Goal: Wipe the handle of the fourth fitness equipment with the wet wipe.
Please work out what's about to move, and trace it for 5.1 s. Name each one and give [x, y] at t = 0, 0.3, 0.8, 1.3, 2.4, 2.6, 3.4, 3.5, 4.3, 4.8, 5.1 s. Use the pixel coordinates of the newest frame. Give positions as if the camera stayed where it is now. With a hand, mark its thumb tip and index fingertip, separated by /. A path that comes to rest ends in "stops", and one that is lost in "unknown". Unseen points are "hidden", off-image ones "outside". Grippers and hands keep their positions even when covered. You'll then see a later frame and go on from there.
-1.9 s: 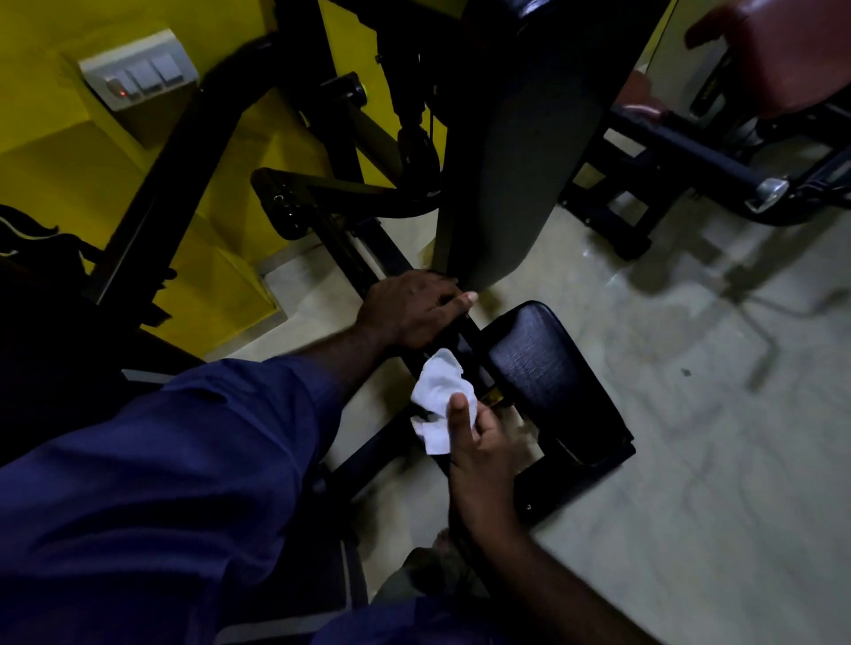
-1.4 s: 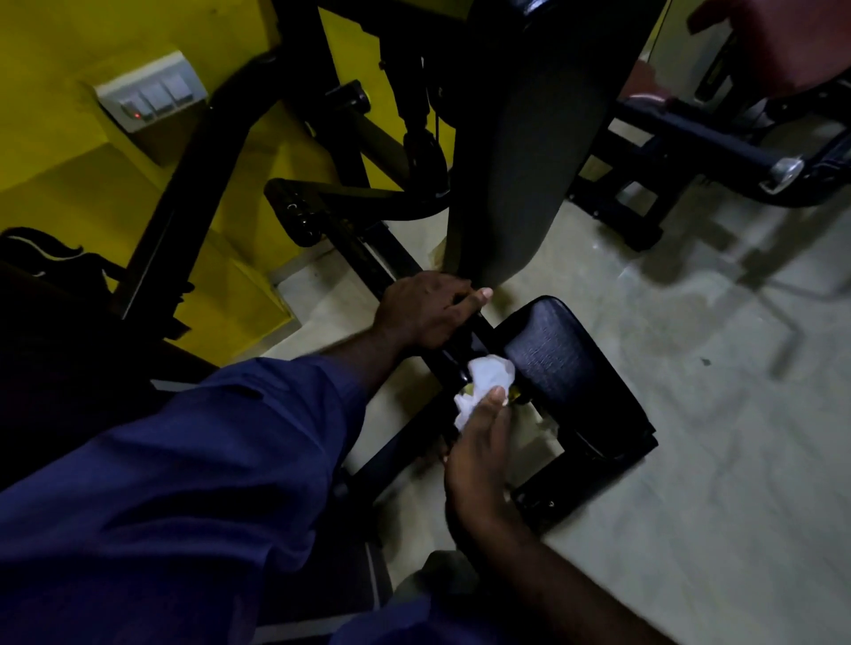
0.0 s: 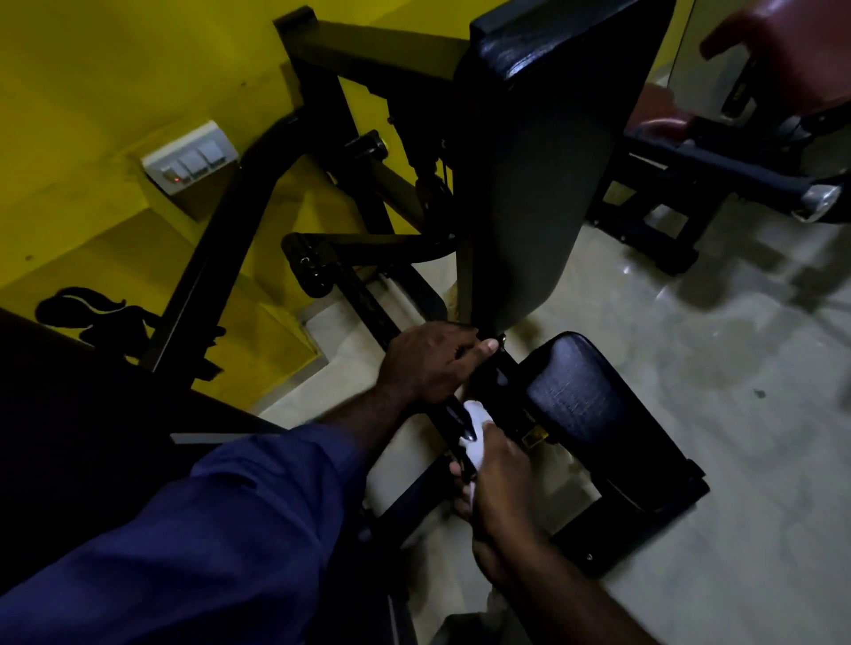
white wet wipe: [476, 436] [484, 440] [476, 455] [446, 387] [443, 410] [506, 450] outside outside outside [662, 60] [618, 105]
left hand: [491, 338]/[472, 348] [490, 336]/[471, 348] [482, 332]/[470, 337] [361, 348]/[365, 350] [354, 372]/[385, 372] [415, 385]/[420, 384] [790, 271]/[777, 282] [819, 236]/[803, 245] [772, 157]/[744, 161] [671, 131]/[647, 142] [675, 149]/[664, 158]
right hand: [473, 412]/[454, 436] [506, 419]/[459, 432] [473, 419]/[452, 428] [433, 365]/[430, 385] [489, 403]/[477, 435] [524, 451]/[529, 473] outside outside outside [670, 54]/[658, 62] [633, 112]/[621, 126]

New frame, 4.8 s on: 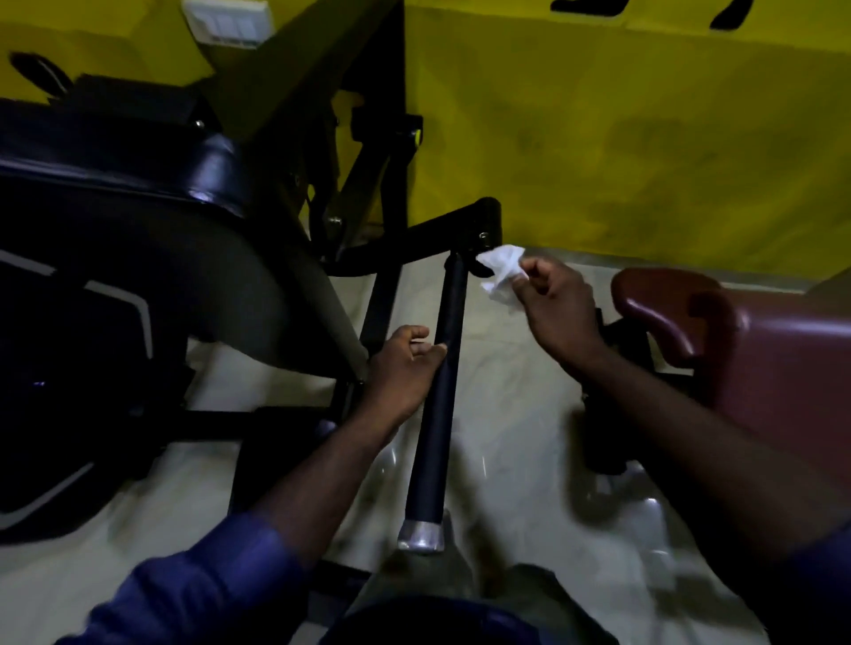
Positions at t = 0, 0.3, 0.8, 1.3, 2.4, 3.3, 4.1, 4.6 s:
white wet wipe: [503, 273] [455, 278] [436, 361] [445, 301] [455, 318] [454, 314] [428, 460] [408, 519]
left hand: [447, 346]/[435, 334] [427, 364]/[431, 363] [392, 401]/[404, 416] [394, 405]/[397, 422] [405, 408]/[408, 431] [378, 415]/[373, 422] [315, 549]/[330, 536] [304, 567]/[329, 558]
right hand: [508, 274]/[503, 271] [459, 297]/[443, 299] [461, 353]/[427, 357] [449, 320]/[431, 322] [471, 291]/[457, 297] [436, 341]/[438, 322] [415, 532]/[399, 532] [409, 595]/[422, 585]

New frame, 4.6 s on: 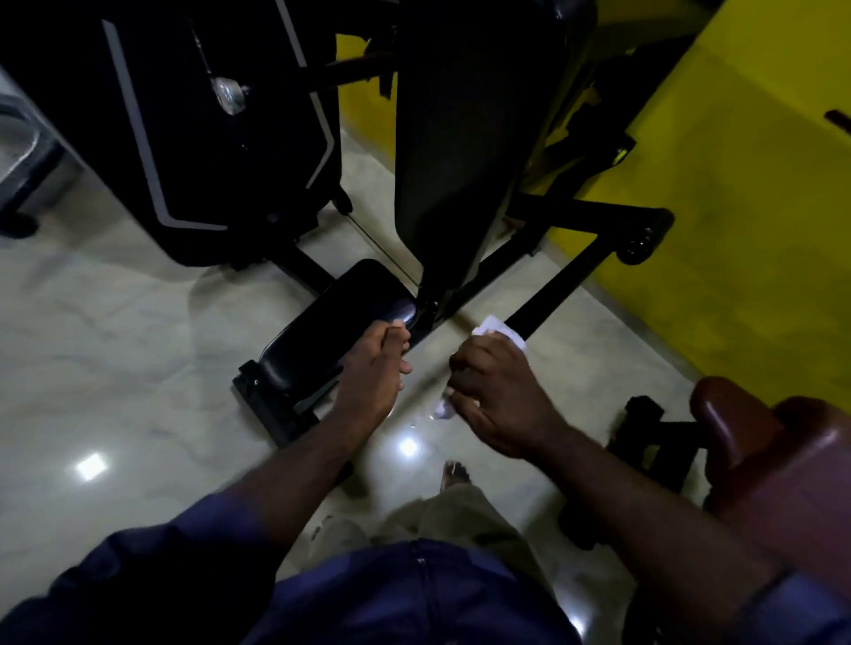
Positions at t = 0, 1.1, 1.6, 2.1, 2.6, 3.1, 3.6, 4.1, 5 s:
white wet wipe: [489, 340] hidden [492, 341] [496, 355] [561, 349] [553, 317] [547, 290] [564, 272] [588, 248]
left hand: [398, 322]/[410, 335] [403, 306]/[414, 331] [421, 309]/[430, 333] [394, 296]/[406, 326] [490, 345]/[484, 352] [471, 292]/[482, 325] [492, 268]/[487, 300] [541, 306]/[517, 323] [537, 301]/[513, 330]
right hand: [456, 385]/[463, 392] [450, 343]/[464, 360] [504, 356]/[501, 340] [504, 347]/[484, 337] [583, 340]/[571, 327] [556, 283]/[547, 286] [565, 276]/[563, 285] [605, 237]/[598, 251] [608, 246]/[593, 236]

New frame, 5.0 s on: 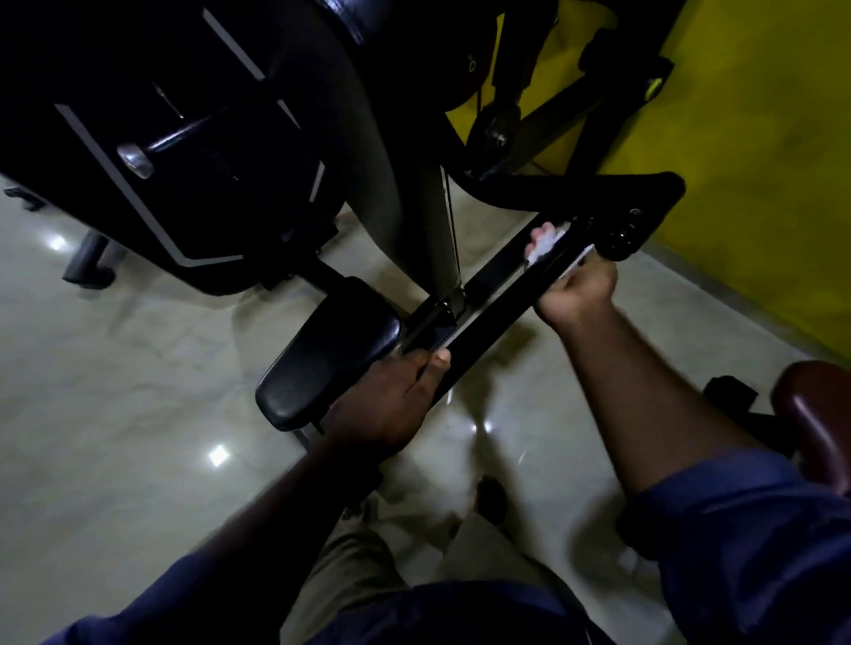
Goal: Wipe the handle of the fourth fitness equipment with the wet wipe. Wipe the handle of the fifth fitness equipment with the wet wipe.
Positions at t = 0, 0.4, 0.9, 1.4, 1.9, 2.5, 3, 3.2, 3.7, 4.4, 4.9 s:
white wet wipe: [551, 247] [453, 372] [384, 438] [374, 415] [386, 430] [460, 549] outside outside outside outside outside
left hand: [444, 348]/[436, 375] [390, 335]/[396, 334] [302, 369]/[334, 394] [340, 421]/[352, 425] [350, 415]/[371, 398] [416, 542]/[451, 526] outside outside outside outside outside
right hand: [578, 240]/[552, 233] [468, 347]/[428, 354] [412, 421]/[375, 416] [381, 480]/[365, 407] [394, 430]/[407, 417] [486, 536]/[460, 519] outside outside outside outside outside

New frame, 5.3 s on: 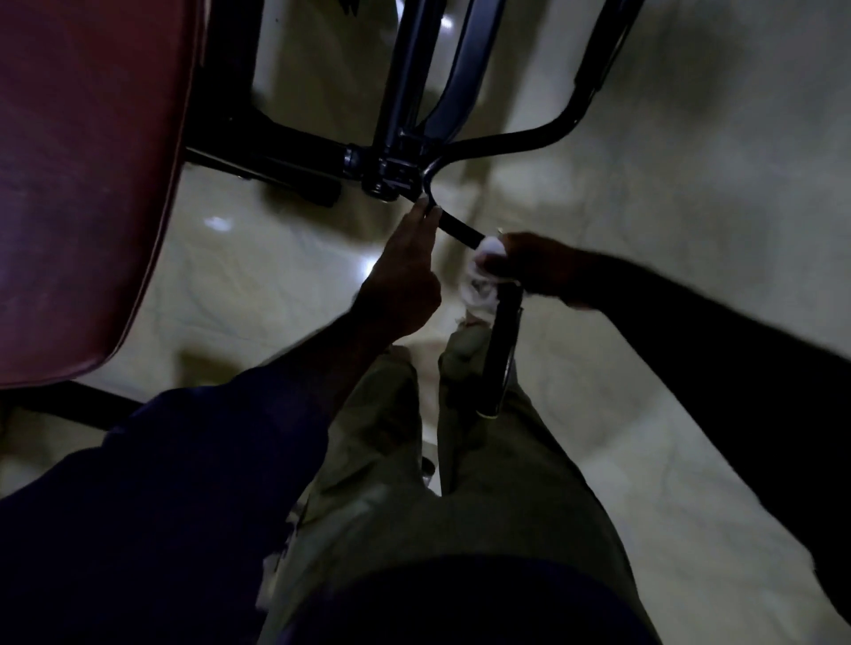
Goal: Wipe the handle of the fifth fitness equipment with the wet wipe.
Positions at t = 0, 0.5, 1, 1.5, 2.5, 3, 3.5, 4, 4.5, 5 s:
white wet wipe: [484, 274] [480, 380] [477, 375] [480, 330] [478, 401] [481, 389] [485, 342] [498, 315] [489, 382] [482, 372]
left hand: [418, 281]/[425, 214] [443, 298]/[463, 222] [427, 281]/[464, 214] [421, 286]/[458, 226] [435, 286]/[463, 219] [486, 323]/[495, 280] [453, 284]/[476, 264] [437, 301]/[449, 302] [401, 361]/[414, 368] [436, 423]/[453, 419]
right hand: [473, 262]/[476, 278] [473, 350]/[470, 364] [479, 356]/[489, 354] [493, 277]/[492, 286] [484, 393]/[481, 407] [489, 389]/[493, 391] [456, 386]/[457, 354] [471, 399]/[471, 378] [502, 411]/[486, 385] [493, 425]/[490, 402]

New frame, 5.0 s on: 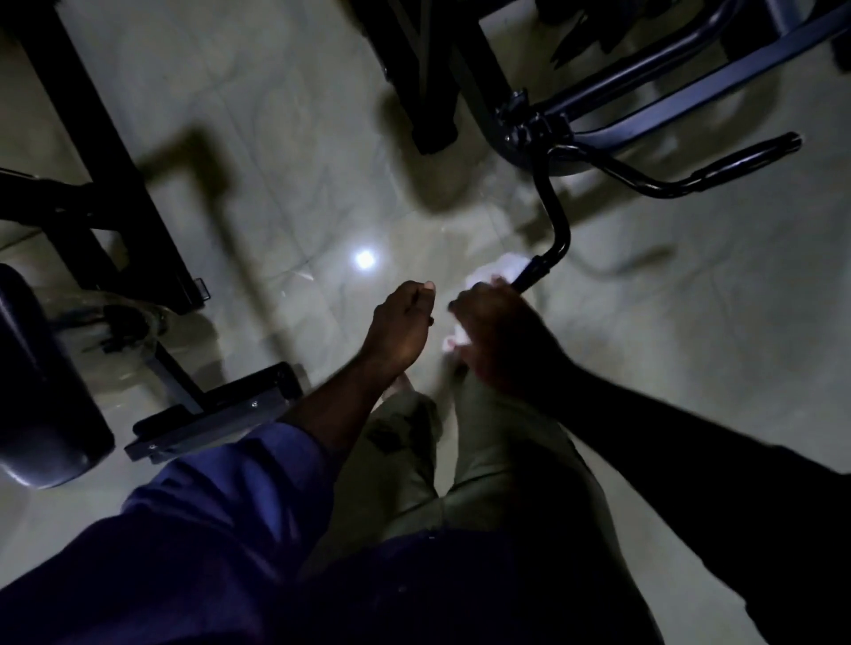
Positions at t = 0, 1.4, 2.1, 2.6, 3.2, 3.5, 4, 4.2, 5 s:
white wet wipe: [487, 286] [545, 239] [677, 203] [712, 181] [755, 153] [739, 155] [776, 166] [742, 153] [713, 179]
left hand: [430, 284]/[435, 301] [546, 257]/[519, 280] [617, 226]/[592, 159] [560, 228]/[550, 148] [612, 207]/[602, 155] [673, 139]/[651, 149] [656, 135]/[639, 144] [656, 135]/[645, 144] [647, 140]/[645, 132]
right hand: [459, 330]/[467, 317] [558, 233]/[545, 229] [690, 201]/[685, 176] [590, 160]/[590, 121] [720, 185]/[743, 139] [753, 148]/[744, 140] [820, 130]/[797, 143] [791, 144]/[724, 151] [774, 125]/[720, 162]

